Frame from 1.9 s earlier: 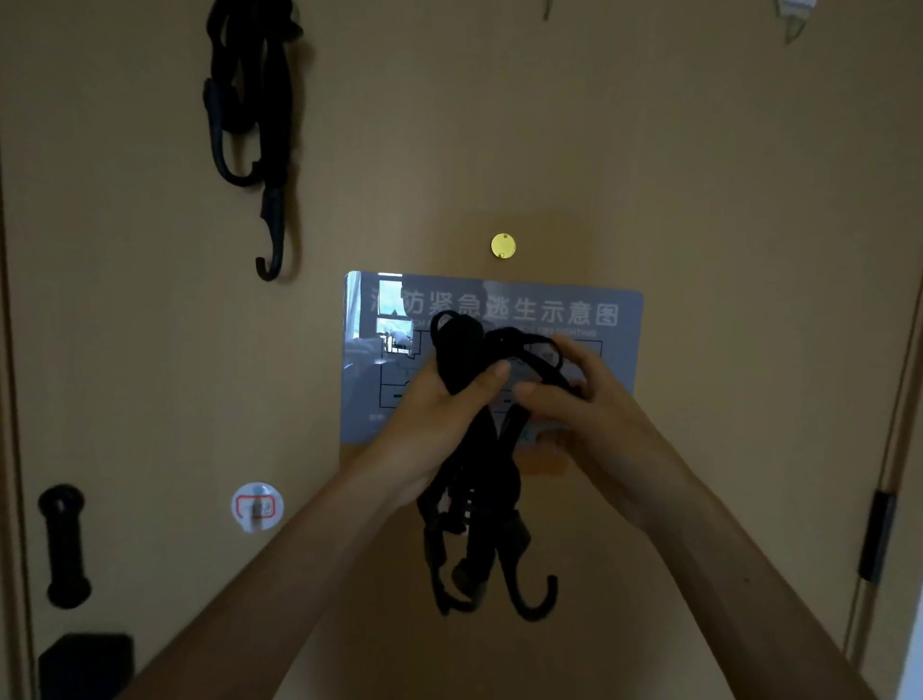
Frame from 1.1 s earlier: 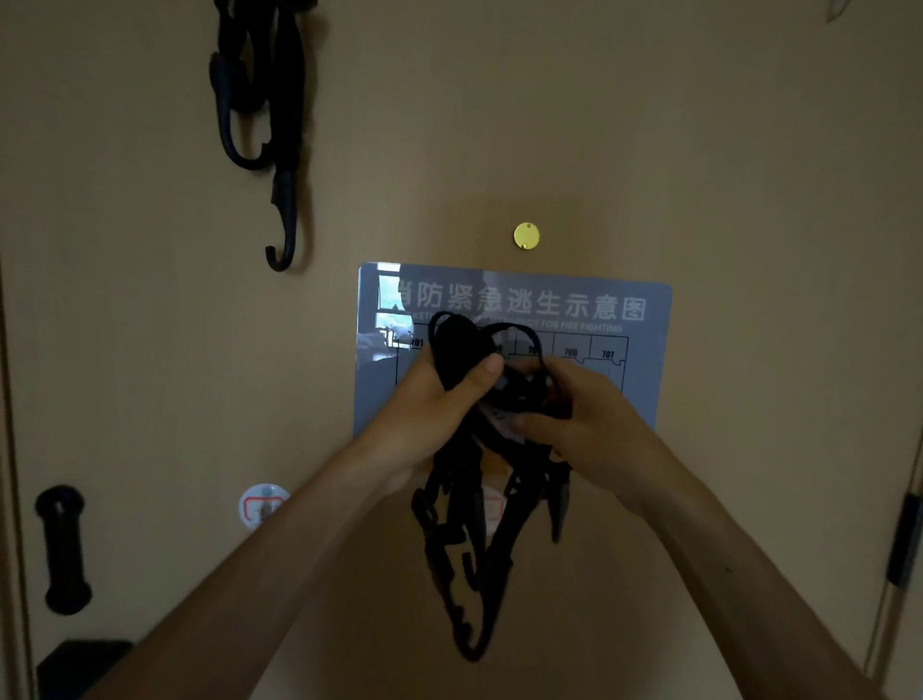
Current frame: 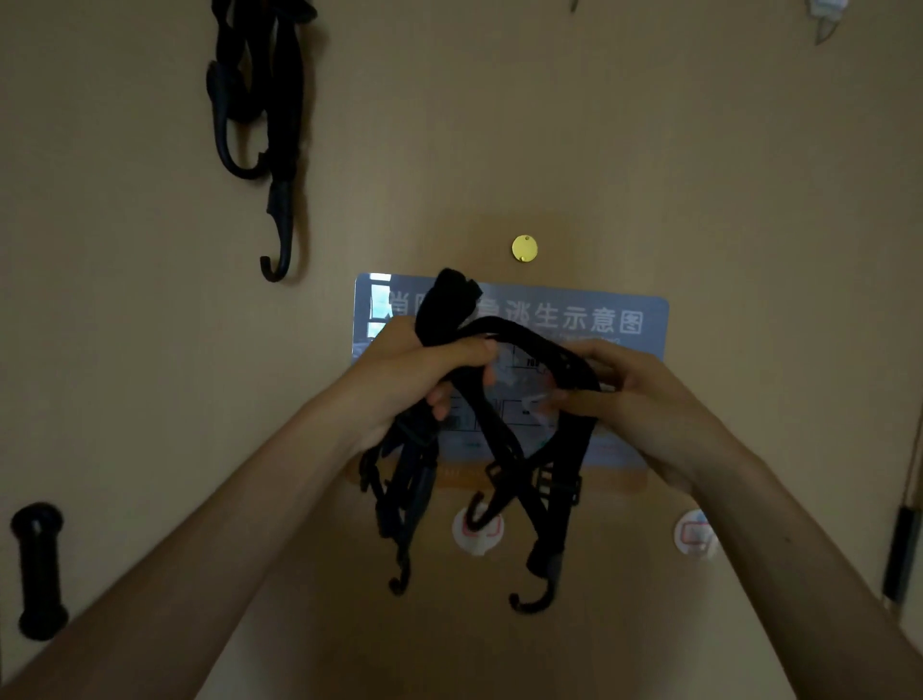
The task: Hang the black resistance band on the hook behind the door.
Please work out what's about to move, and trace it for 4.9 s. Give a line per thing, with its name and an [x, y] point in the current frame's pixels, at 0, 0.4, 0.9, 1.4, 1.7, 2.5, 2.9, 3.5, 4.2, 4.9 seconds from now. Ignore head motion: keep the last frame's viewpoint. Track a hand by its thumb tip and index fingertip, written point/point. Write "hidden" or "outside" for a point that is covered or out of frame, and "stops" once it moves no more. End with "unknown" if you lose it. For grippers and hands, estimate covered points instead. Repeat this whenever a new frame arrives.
black resistance band with hooks: [555, 433] [499, 441] [518, 429] [543, 439] [601, 443] [579, 316] [555, 357] [572, 338] [588, 104] [555, 69]
black resistance band with hooks: [415, 433] [432, 434] [391, 429] [394, 425] [398, 399] [424, 317] [465, 319] [433, 348] [444, 148] [459, 79]
left hand: [496, 346]/[495, 358] [520, 340]/[510, 353] [490, 344]/[482, 351] [525, 336]/[518, 349] [517, 305]/[507, 308] [566, 296]/[544, 302] [566, 255]/[543, 276] [548, 298]/[527, 312] [560, 88]/[551, 85] outside
right hand: [550, 396]/[537, 358] [474, 446]/[484, 401] [551, 371]/[544, 364] [556, 359]/[552, 340] [578, 343]/[570, 338] [608, 277]/[610, 313] [563, 352]/[558, 346] [584, 414]/[561, 389] [626, 95]/[622, 89] outside

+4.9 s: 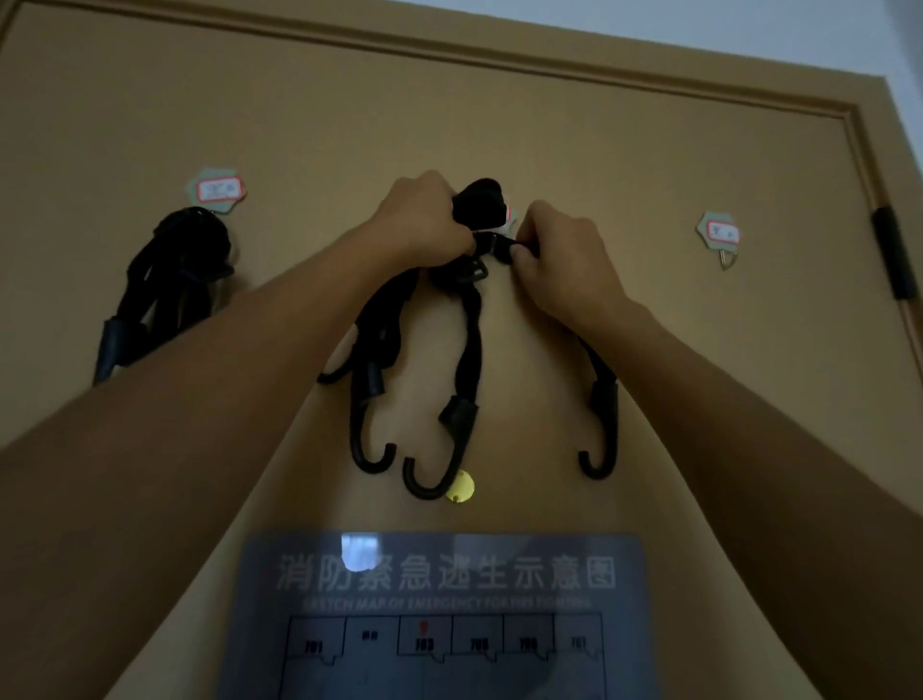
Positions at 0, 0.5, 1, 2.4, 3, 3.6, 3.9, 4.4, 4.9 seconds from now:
black resistance band with hooks: [483, 296] [505, 349] [508, 362] [539, 349] stops
black resistance band with hooks: [387, 310] [407, 373] [357, 409] [732, 654] [822, 503] [790, 309] [743, 242] [737, 284] [767, 368]
left hand: [468, 240]/[453, 233] [479, 275]/[453, 292] [428, 301]/[408, 312] [698, 639]/[700, 584] [837, 477]/[821, 500] [775, 295]/[768, 285] [727, 228]/[713, 217] [738, 263]/[715, 260] [747, 309]/[729, 338]
right hand: [517, 242]/[527, 241] [523, 278]/[514, 272] [552, 290]/[567, 256] [698, 615]/[709, 652] [832, 492]/[854, 517] [827, 299]/[811, 288] [774, 226]/[774, 223] [756, 270]/[753, 281] [785, 317]/[764, 323]

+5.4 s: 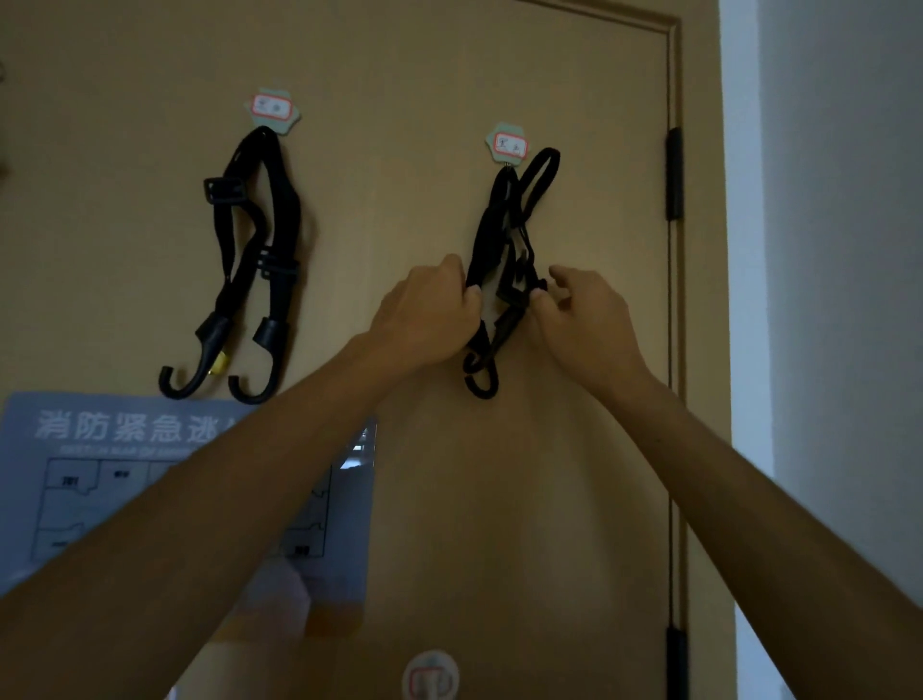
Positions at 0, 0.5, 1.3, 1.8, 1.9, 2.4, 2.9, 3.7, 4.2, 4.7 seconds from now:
left hand: [475, 277]/[462, 288] [530, 177]/[515, 160] [486, 154]/[472, 143] [488, 192]/[497, 198] [488, 193]/[495, 198] [494, 160]/[495, 162] [489, 175]/[494, 169] [487, 211]/[480, 211] [489, 240]/[482, 208] [504, 174]/[512, 163]
right hand: [536, 282]/[549, 263] [555, 173]/[554, 150] [540, 180]/[526, 162] [529, 198]/[519, 198] [528, 203]/[518, 201] [519, 170]/[514, 156] [527, 187]/[522, 183] [534, 220]/[533, 226] [565, 250]/[583, 251] [544, 193]/[536, 208]

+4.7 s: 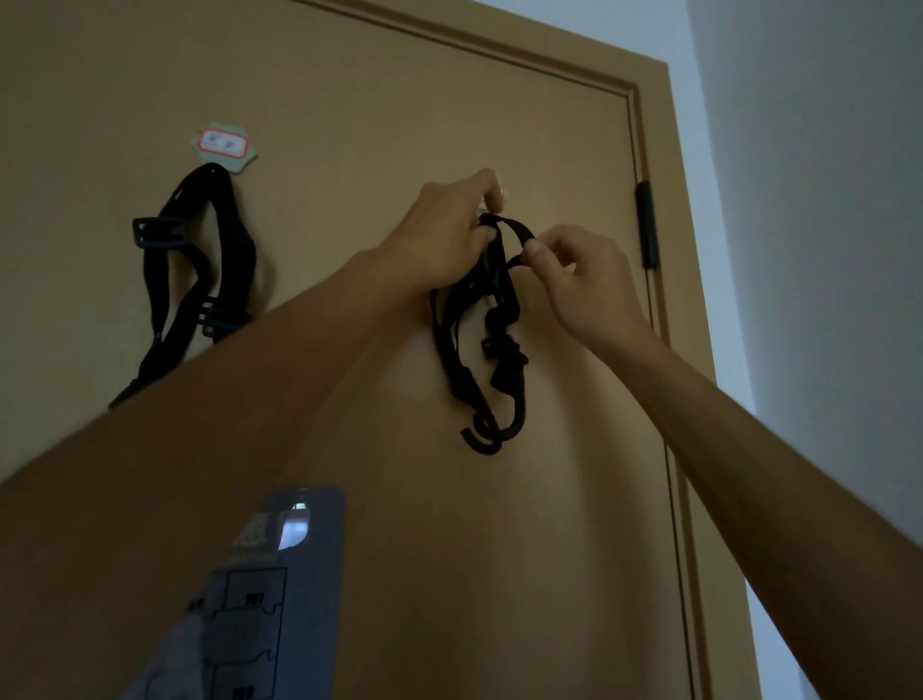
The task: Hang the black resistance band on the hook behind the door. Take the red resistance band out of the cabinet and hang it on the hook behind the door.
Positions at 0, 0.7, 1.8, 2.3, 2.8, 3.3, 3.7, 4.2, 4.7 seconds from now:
black resistance band with hooks: [487, 320] [480, 319] [493, 350] [493, 350] hidden hidden hidden hidden hidden
left hand: [486, 221]/[493, 210] [465, 232]/[471, 231] [440, 268]/[427, 269] outside unknown
right hand: [530, 240]/[522, 256] [505, 236]/[502, 239] [544, 285]/[550, 265] outside/[487, 641] unknown

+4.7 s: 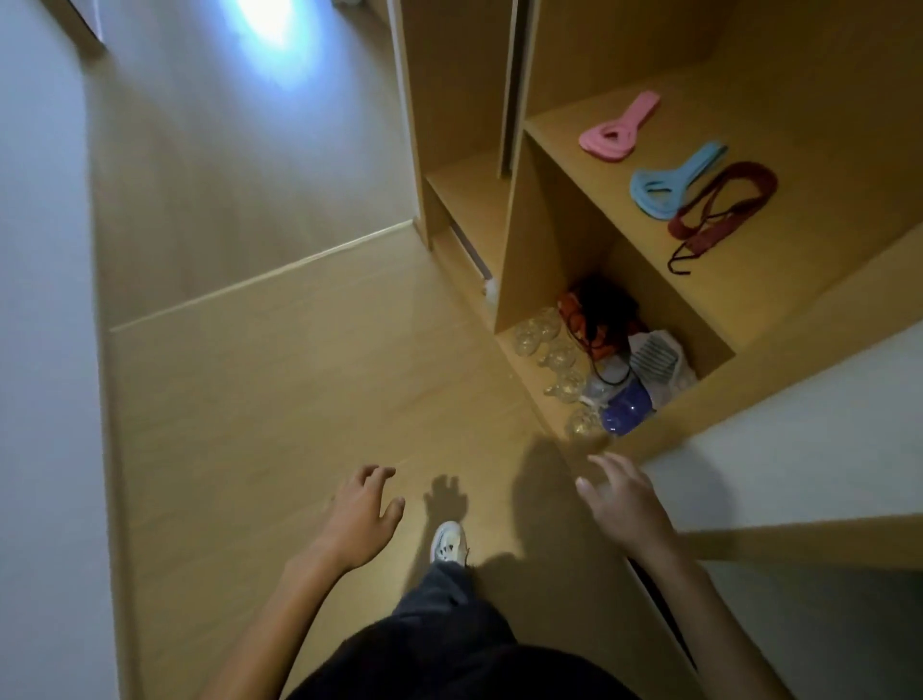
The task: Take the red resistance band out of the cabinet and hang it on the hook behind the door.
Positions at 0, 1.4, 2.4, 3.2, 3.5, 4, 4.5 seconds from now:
red resistance band with hooks: [721, 211] [720, 189] [704, 363] outside outside outside hidden
left hand: [403, 494]/[394, 466] [657, 107]/[649, 122] [727, 259]/[742, 269] outside outside outside unknown
right hand: [579, 477]/[587, 453] [687, 188]/[747, 204] [686, 346]/[701, 348] outside outside outside unknown

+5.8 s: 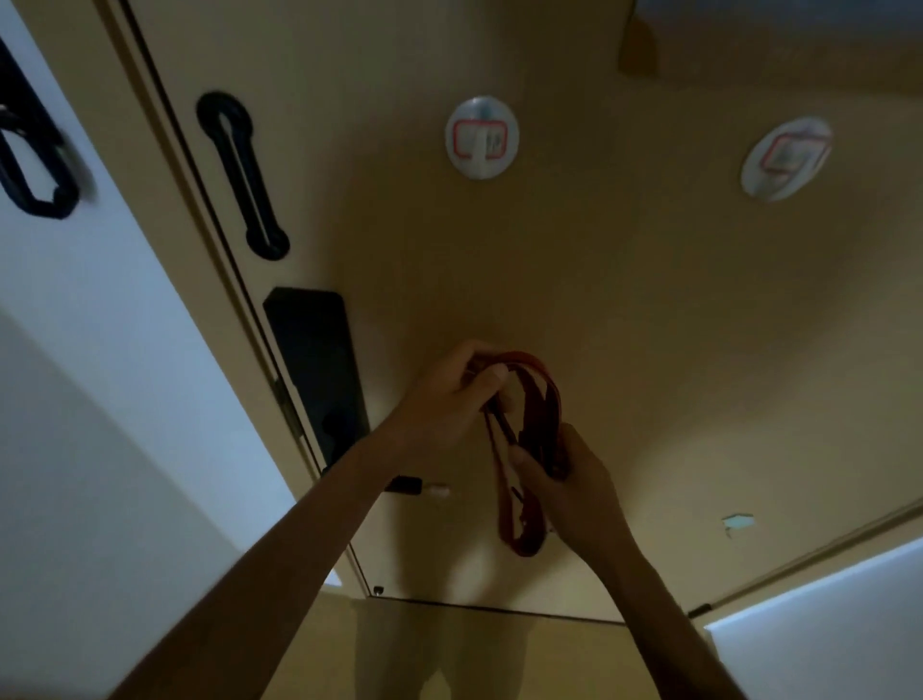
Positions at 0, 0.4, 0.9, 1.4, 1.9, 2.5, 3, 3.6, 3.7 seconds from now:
red resistance band with hooks: [526, 440] [493, 271] [487, 116] [483, 125] [479, 118] [474, 142] [479, 185] [465, 254] [461, 258]
left hand: [503, 363]/[516, 354] [493, 251]/[502, 219] [445, 85]/[453, 80] [439, 107]/[438, 108] [441, 111]/[446, 102] [452, 125]/[463, 99] [449, 166]/[450, 168] [453, 193]/[445, 198] [449, 205]/[442, 202]
right hand: [510, 447]/[524, 443] [514, 267]/[520, 240] [509, 126]/[523, 100] [510, 142]/[517, 130] [527, 118]/[514, 91] [515, 144]/[515, 120] [500, 159]/[491, 174] [486, 206]/[505, 190] [476, 216]/[501, 188]

